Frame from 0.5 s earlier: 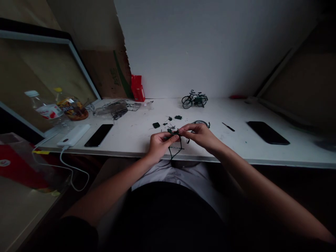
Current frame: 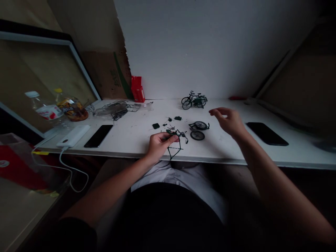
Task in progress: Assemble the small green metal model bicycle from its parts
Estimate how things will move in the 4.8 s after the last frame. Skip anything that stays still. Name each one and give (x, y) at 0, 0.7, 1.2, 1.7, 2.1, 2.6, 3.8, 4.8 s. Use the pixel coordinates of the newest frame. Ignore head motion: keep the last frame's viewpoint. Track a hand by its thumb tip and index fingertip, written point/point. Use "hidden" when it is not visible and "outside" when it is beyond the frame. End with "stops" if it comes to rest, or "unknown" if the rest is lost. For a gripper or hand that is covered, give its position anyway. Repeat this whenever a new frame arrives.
small black screwdriver: (226, 125) (225, 124) (197, 123) (186, 127) (186, 127) (186, 128) (185, 131) (185, 132)
right hand: (212, 111)/(208, 113) (228, 125)/(228, 125) (200, 113)/(198, 115) (188, 121)/(186, 124) (187, 121)/(186, 124) (186, 123)/(185, 126) (186, 125)/(185, 128) (185, 126)/(184, 128)

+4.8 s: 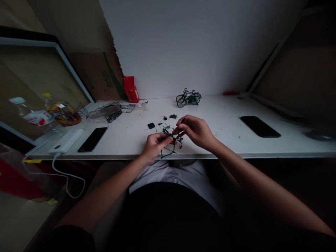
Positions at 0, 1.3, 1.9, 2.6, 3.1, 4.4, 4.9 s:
right hand: (178, 124)/(177, 126) (181, 121)/(179, 115) (180, 121)/(180, 118) (179, 121)/(180, 119) (180, 122)/(183, 123) (180, 120)/(182, 120) (176, 125)/(176, 125)

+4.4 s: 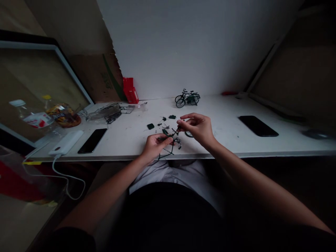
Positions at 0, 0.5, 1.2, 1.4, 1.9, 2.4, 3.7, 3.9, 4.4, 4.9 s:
small black screwdriver: (176, 130) (178, 133) (200, 135) (201, 131) (188, 121) (177, 128) (178, 132) stops
right hand: (179, 121)/(180, 121) (175, 126)/(175, 125) (202, 134)/(198, 132) (204, 132)/(199, 133) (191, 119)/(190, 119) (180, 122)/(180, 124) (180, 130)/(179, 131) (181, 132)/(181, 134) (182, 129)/(178, 130) (183, 130)/(179, 130)

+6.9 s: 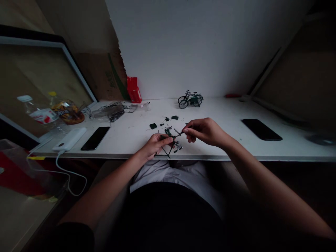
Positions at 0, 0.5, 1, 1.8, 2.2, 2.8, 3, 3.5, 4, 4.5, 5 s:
green model bicycle frame: (167, 145) (168, 145) (168, 146) (168, 146) (168, 146) (170, 146) (171, 146) (173, 146) (173, 145) (174, 144) (174, 147)
small black screwdriver: (181, 134) (181, 134) (182, 135) (182, 136) (182, 136) (193, 117) (199, 120) hidden hidden hidden hidden
spoked model bicycle wheel: hidden hidden hidden hidden hidden (191, 131) (191, 131) (191, 131) (188, 130) (191, 123) (179, 134)
left hand: (174, 139)/(173, 141) (175, 140)/(174, 142) (176, 140)/(175, 143) (178, 141)/(175, 144) (178, 141)/(176, 145) (179, 143)/(178, 144) (180, 144)/(179, 144) (182, 147)/(181, 145) (180, 144)/(179, 143) (178, 140)/(179, 141) (180, 144)/(178, 144)
right hand: (184, 131)/(185, 135) (183, 131)/(186, 136) (183, 130)/(187, 136) (183, 131)/(192, 141) (183, 131)/(191, 142) (195, 113)/(200, 121) (199, 118)/(202, 123) (194, 129)/(194, 128) (190, 133)/(189, 132) (197, 120)/(193, 127) (185, 131)/(184, 135)

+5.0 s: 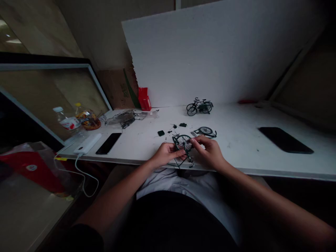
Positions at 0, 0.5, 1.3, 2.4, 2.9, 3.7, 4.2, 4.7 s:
green model bicycle frame: (181, 155) (178, 151) (176, 141) (174, 146) (174, 146) (172, 143) (167, 137) (156, 131)
spoked model bicycle wheel: (184, 143) (184, 140) (191, 145) (187, 148) (187, 149) (185, 147) (177, 137) (165, 130)
left hand: (186, 153)/(185, 153) (183, 144)/(182, 145) (179, 151)/(183, 141) (182, 150)/(178, 148) (182, 152)/(179, 149) (180, 150)/(179, 149) (173, 141)/(171, 140) (163, 134)/(161, 135)
right hand: (191, 140)/(191, 144) (195, 136)/(194, 137) (188, 141)/(187, 148) (189, 143)/(187, 152) (188, 146)/(186, 153) (186, 145)/(185, 151) (189, 126)/(184, 130) (180, 128)/(181, 128)

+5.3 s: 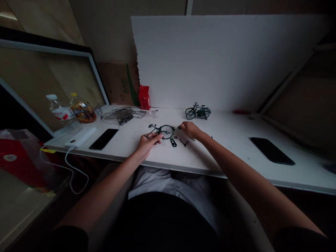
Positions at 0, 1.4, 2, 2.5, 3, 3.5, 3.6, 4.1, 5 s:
green model bicycle frame: (157, 132) (158, 131) (166, 135) (166, 136) stops
spoked model bicycle wheel: (166, 132) (167, 131) (175, 135) (176, 136) stops
left hand: (163, 135)/(161, 135) (164, 134)/(162, 135) (172, 138)/(170, 138) (173, 139)/(171, 139) (174, 141)/(172, 142) stops
right hand: (181, 125)/(182, 130) (179, 139)/(176, 138) (177, 141)/(176, 142) (176, 143)/(175, 144) stops

